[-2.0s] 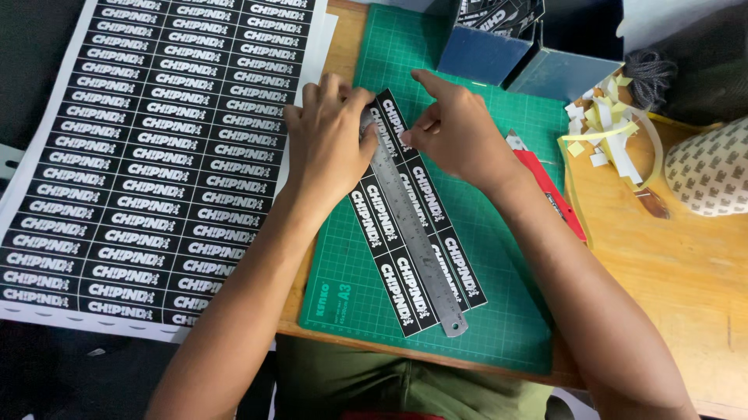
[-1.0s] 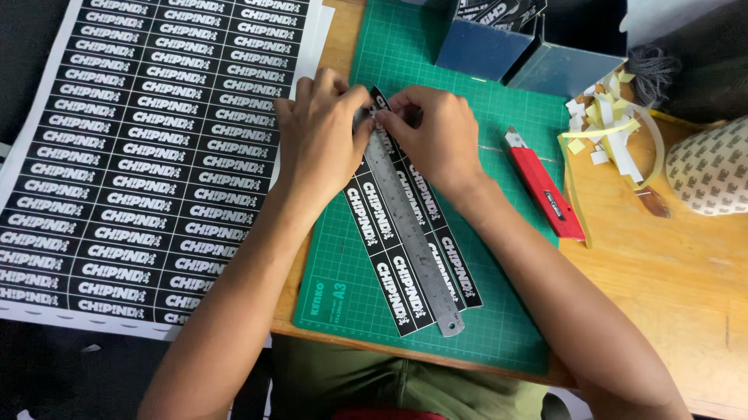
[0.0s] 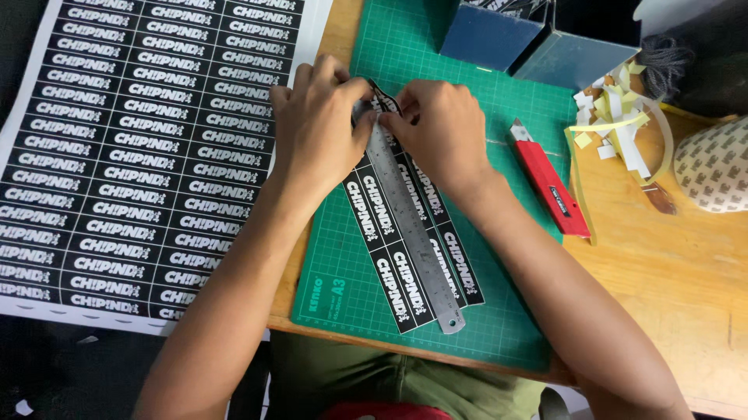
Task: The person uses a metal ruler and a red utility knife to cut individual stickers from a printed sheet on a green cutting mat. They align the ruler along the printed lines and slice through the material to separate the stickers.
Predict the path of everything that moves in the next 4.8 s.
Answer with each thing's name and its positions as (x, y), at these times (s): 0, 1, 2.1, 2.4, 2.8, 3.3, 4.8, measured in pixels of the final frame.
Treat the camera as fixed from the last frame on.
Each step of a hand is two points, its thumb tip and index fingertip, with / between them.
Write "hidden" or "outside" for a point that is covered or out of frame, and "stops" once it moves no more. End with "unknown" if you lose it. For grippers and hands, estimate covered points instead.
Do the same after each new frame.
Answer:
metal ruler: (406, 215) (407, 214) (406, 214) (407, 213) (404, 213) (416, 193) (509, 163)
small black sticker sheet: (381, 217) (381, 217) (381, 217) (381, 217) (381, 217) (381, 217) (394, 205)
narrow black sticker strip: (427, 190) (423, 187) (417, 189) (425, 177) (459, 178) stops
left hand: (374, 113)/(365, 98) (393, 145)/(365, 108) (393, 146)/(366, 105) (396, 146)/(364, 105) (371, 109)/(365, 72) (346, 102)/(364, 67) (421, 158)/(426, 121)
right hand: (384, 120)/(404, 117) (394, 126)/(421, 156) (403, 127)/(427, 148) (417, 118)/(440, 146) (442, 108)/(465, 142) (424, 212)/(437, 135) (515, 174)/(513, 169)

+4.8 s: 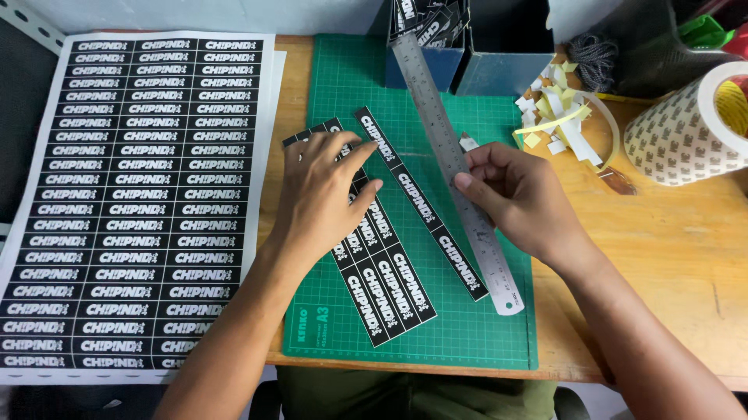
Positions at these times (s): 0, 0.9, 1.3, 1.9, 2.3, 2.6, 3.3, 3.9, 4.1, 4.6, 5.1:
metal ruler: (455, 173) (460, 171) (462, 184) (432, 192) (427, 195) (433, 193) (393, 221) (378, 221) stops
small black sticker sheet: (361, 229) (361, 230) (356, 232) (351, 205) (348, 200) (357, 220) (376, 232) stops
narrow black sticker strip: (418, 201) (406, 216) (404, 220) (404, 220) (428, 202) (442, 184) (460, 178) stops
left hand: (376, 182)/(374, 148) (405, 196)/(407, 183) (380, 196)/(366, 158) (371, 201)/(357, 135) (363, 203)/(338, 143) (366, 206)/(335, 146) (348, 197)/(336, 142) (375, 202)/(336, 133) (372, 199)/(337, 136) (374, 200)/(341, 138) (375, 204)/(339, 136)
right hand: (461, 182)/(460, 178) (466, 182)/(455, 170) (456, 200)/(457, 175) (427, 218)/(437, 181) (437, 224)/(435, 187) (440, 225)/(444, 187) (394, 238)/(391, 198) (390, 286)/(377, 240) (394, 286)/(371, 239) (399, 284)/(376, 235) (410, 287)/(389, 226)

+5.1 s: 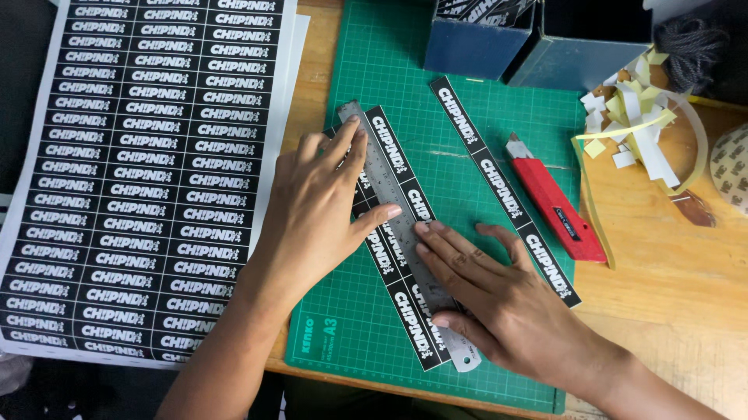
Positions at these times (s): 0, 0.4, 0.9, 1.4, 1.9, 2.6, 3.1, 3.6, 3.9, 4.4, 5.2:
left hand: (400, 211)/(365, 128) (400, 211)/(365, 127) (413, 231)/(367, 124) (420, 256)/(367, 128) stops
right hand: (432, 319)/(414, 246) (429, 320)/(414, 247) (448, 313)/(429, 234) (457, 341)/(433, 240) (456, 342)/(432, 240) (457, 341)/(432, 241) (455, 342)/(432, 241) (455, 344)/(431, 242) (454, 343)/(432, 241) (467, 347)/(438, 244) (469, 349)/(436, 244)

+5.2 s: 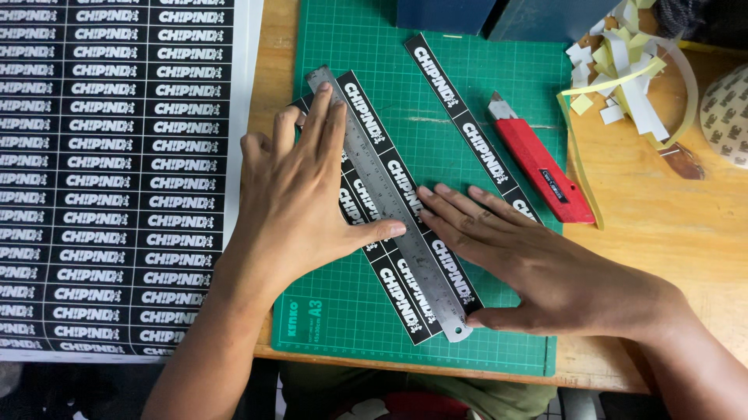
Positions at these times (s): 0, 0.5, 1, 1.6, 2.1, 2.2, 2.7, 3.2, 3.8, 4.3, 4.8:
red utility knife: (539, 162) (539, 162) (539, 162) (539, 162) (539, 162) (539, 162) (539, 162) (539, 162) (539, 162) (530, 142) (449, 132)
left hand: (404, 229)/(339, 101) (403, 228)/(338, 101) (403, 228)/(338, 98) (403, 229)/(342, 103) (406, 240)/(347, 111) (410, 244)/(348, 110) (406, 244)/(349, 126) (401, 241)/(350, 133) (397, 223)/(351, 140) (397, 219)/(347, 145) (400, 224)/(343, 117)
right hand: (455, 320)/(415, 215) (450, 329)/(415, 215) (449, 330)/(414, 216) (448, 331)/(414, 216) (447, 331)/(414, 217) (446, 330)/(413, 217) (448, 324)/(413, 216) (448, 333)/(415, 219) (456, 324)/(419, 217) (512, 159)/(536, 123) (428, 148)/(416, 148)

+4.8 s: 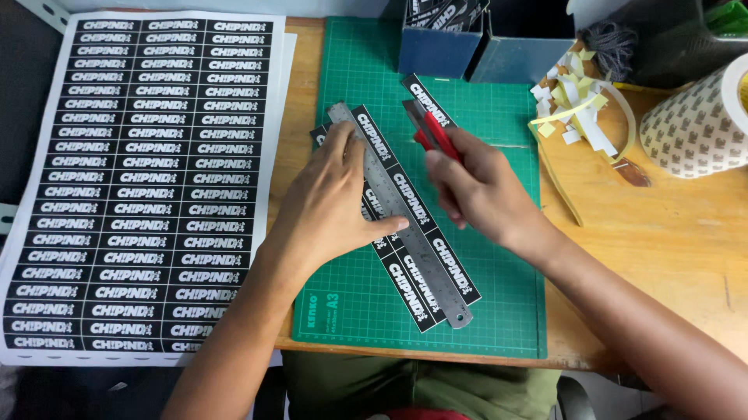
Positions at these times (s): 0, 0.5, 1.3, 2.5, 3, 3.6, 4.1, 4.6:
red utility knife: (445, 142) (428, 165) (460, 243) (458, 270) stops
left hand: (406, 225)/(359, 138) (404, 222)/(362, 146) (408, 247)/(364, 147) stops
right hand: (429, 155)/(419, 158) (418, 239)/(415, 124) (446, 273)/(434, 208) (448, 285)/(418, 233) stops

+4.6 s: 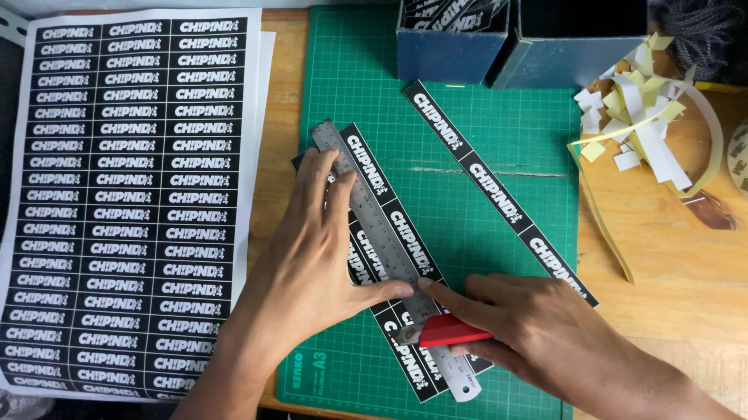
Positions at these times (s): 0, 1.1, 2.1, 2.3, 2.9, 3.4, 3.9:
right hand: (457, 341)/(421, 281) (459, 340)/(422, 282) (447, 370)/(423, 281) stops

